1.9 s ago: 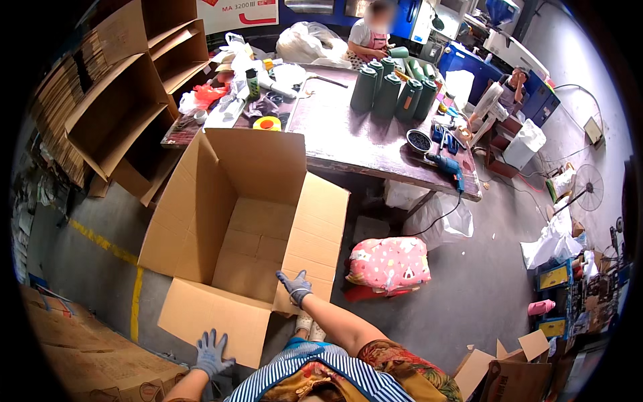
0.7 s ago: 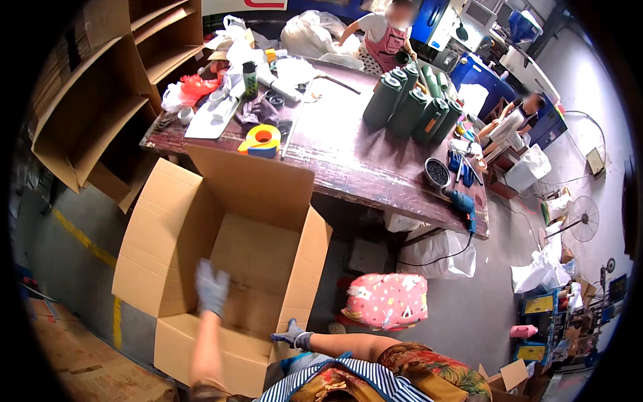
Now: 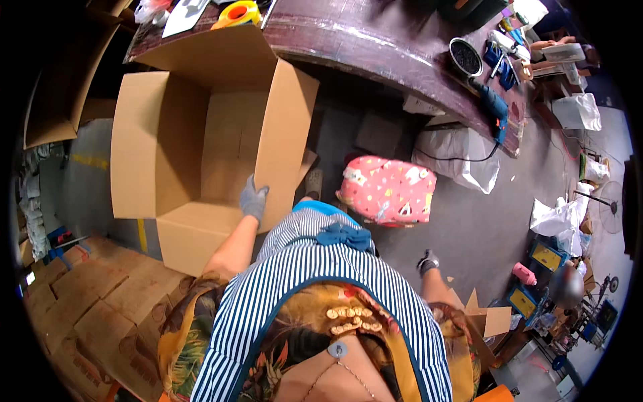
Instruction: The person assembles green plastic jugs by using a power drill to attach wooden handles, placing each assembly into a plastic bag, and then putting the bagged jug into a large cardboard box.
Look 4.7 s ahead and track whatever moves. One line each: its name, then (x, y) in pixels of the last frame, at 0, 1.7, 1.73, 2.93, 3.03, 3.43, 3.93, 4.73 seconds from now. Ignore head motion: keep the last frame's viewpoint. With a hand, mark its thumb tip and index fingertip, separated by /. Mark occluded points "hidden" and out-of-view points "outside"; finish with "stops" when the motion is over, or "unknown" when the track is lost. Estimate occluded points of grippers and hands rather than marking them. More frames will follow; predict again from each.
large open cardboard box: (211, 151) (216, 134) (210, 142) (210, 125) stops
left hand: (265, 190)/(252, 177) (268, 177)/(252, 163) (268, 179)/(252, 165) (283, 163)/(269, 152) (280, 156)/(266, 148) (305, 115)/(289, 110) (330, 93)/(317, 91) (330, 140)/(320, 142)
right hand: (424, 245)/(419, 248) (384, 234)/(385, 230) (382, 235)/(383, 229) (402, 145)/(402, 146) (405, 137)/(405, 141) (433, 133)/(431, 134) (451, 143)/(449, 144) (473, 149)/(471, 148)

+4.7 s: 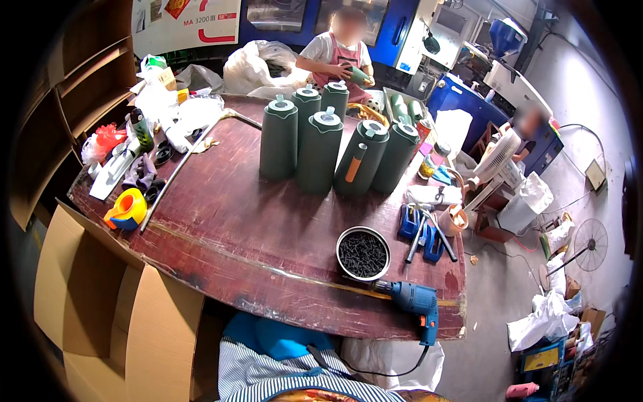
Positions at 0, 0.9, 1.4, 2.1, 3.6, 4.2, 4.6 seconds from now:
large open cardboard box: (113, 317) (113, 317) (115, 331) (105, 321) stops
long hooked metal rod: (181, 166) (181, 166) (181, 166) (181, 166) (239, 163) (226, 209) (226, 255)
green jug with wooden handle: (318, 153) (318, 153) (318, 153) (318, 153) (318, 153) (316, 176) (316, 206)
green jug with wooden handle: (278, 140) (278, 140) (278, 140) (278, 140) (278, 140) (279, 155) (273, 190)
green jug with wooden handle: (306, 109) (306, 109) (306, 109) (306, 109) (306, 109) (298, 111) (278, 129)
green jug with wooden handle: (335, 98) (335, 98) (335, 98) (335, 98) (335, 98) (330, 123) (319, 141)
left hand: (226, 363)/(218, 363) (229, 352)/(226, 355) (212, 321)/(209, 313) (232, 275)/(218, 256) (228, 198)/(228, 199) (196, 268)/(200, 258) (219, 337)/(215, 321)
right hand: (397, 363)/(398, 359) (388, 341)/(390, 340) (368, 373)/(370, 369) (322, 331)/(323, 317) stops

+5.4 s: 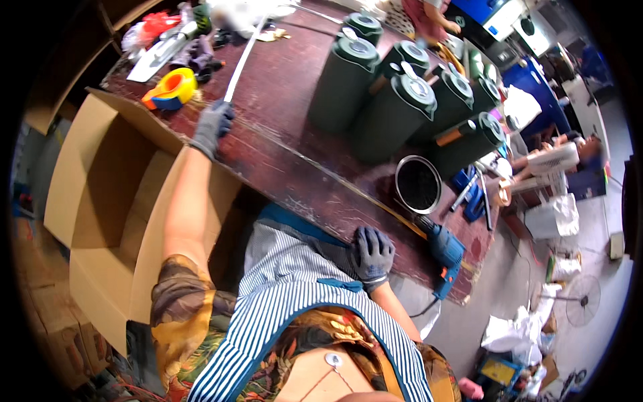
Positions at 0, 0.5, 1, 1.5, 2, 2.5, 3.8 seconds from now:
long hooked metal rod: (246, 52) (245, 42) (251, 84) stops
green jug with wooden handle: (392, 119) (392, 119) (393, 118) (415, 160) (333, 270) (328, 264) (339, 265)
blue power drill: (445, 250) (445, 250) (445, 250) (445, 250) (445, 250) (445, 250) (424, 259)
left hand: (230, 102)/(232, 108) (207, 91)/(198, 75) (431, 108)/(420, 65) (381, 154)/(393, 87) (296, 234)/(299, 209) (326, 230)/(334, 210) (410, 194)/(423, 176)
right hand: (357, 248)/(362, 231) (354, 246)/(361, 231) (362, 260)/(372, 241) (400, 298)/(407, 286) (382, 306)/(396, 273) (388, 266)/(395, 245) (419, 295)/(448, 286)

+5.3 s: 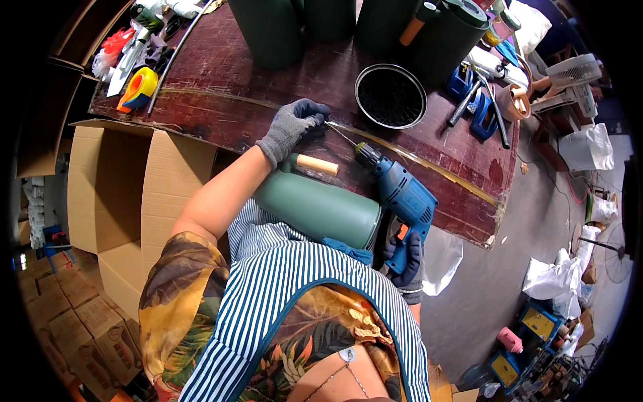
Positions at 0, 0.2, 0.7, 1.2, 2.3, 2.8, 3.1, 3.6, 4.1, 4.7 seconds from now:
green jug with wooden handle: (318, 206) (318, 206) (317, 213) (322, 215) (319, 218) (300, 214) (276, 177) (298, 177) (305, 188) (313, 199)
blue power drill: (405, 196) (405, 194) (445, 222) (442, 218) (426, 212) (432, 187) stops
clear plastic bag: hidden hidden hidden hidden hidden hidden hidden hidden (457, 264) (424, 288)
small black screw: (328, 123) (326, 123) (374, 171) (349, 182) hidden hidden hidden hidden hidden hidden
left hand: (320, 115)/(324, 111) (321, 118)/(325, 113) (312, 177)/(321, 158) (313, 174)/(326, 158) (314, 177)/(323, 156) (281, 196)/(291, 168) (292, 203)/(318, 192) (340, 221)/(359, 219) (343, 228)/(382, 223) (438, 278)/(456, 248)
right hand: (418, 237)/(406, 230) (421, 230)/(402, 225) (468, 250)/(448, 247) (472, 241)/(450, 242) (455, 239)/(433, 233) (453, 208)/(453, 206) (468, 215)/(472, 211) (410, 223)/(411, 216) (474, 281)/(480, 276) (497, 275)/(515, 266)

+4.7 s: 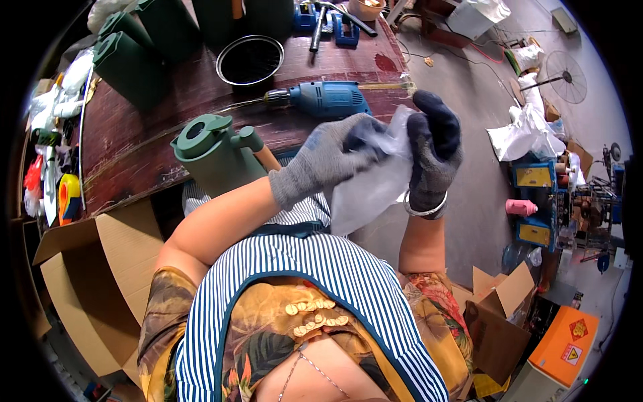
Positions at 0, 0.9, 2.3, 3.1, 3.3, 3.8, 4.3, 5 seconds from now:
green jug with wooden handle: (221, 159) (221, 159) (221, 159) (221, 159) (221, 159) (221, 159) (221, 175) (217, 198)
clear plastic bag: (372, 176) (228, 116) (217, 215) (174, 124) (177, 132) (234, 160) (218, 160) (237, 179)
left hand: (375, 157)/(373, 124) (182, 81)/(209, 65) (78, 222)/(82, 178) (176, 129)/(167, 112) (183, 128)/(176, 110) (229, 211)/(223, 195) (221, 202)/(216, 186) (212, 184)/(219, 157)
right hand: (428, 118)/(438, 99) (374, 78)/(377, 28) (275, 212)/(248, 165) (281, 115)/(264, 105) (278, 139)/(263, 130) (305, 198)/(299, 186) (261, 182)/(270, 139) (269, 199)/(265, 167)

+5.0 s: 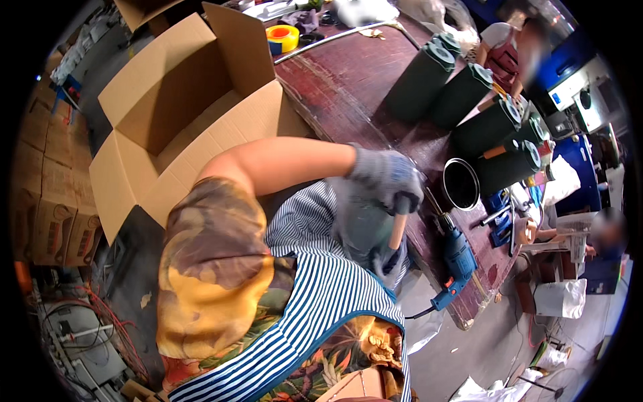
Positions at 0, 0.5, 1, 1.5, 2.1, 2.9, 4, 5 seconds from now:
large open cardboard box: (186, 116) (186, 116) (186, 116) (203, 122) (222, 103) (223, 106) (207, 118) (207, 118)
green jug with wooden handle: (370, 216) (172, 65) (216, 92) (248, 114) (248, 114) (248, 114) (248, 114) hidden
clear plastic bag: (367, 216) (179, 62) (219, 90) (250, 113) (250, 113) (250, 113) (250, 113) hidden
left hand: (385, 210)/(408, 207) (167, 62)/(177, 52) (282, 103)/(278, 98) (225, 145)/(219, 128) (232, 158)/(229, 144) (291, 197)/(293, 198) (304, 213)/(314, 203) (397, 133)/(404, 121)
right hand: (372, 254)/(394, 239) (365, 221)/(379, 197) (356, 233)/(368, 214) (351, 231)/(361, 210) (349, 239)/(362, 221) (388, 255)/(410, 240) (380, 309)/(379, 312) (426, 294)/(439, 287)

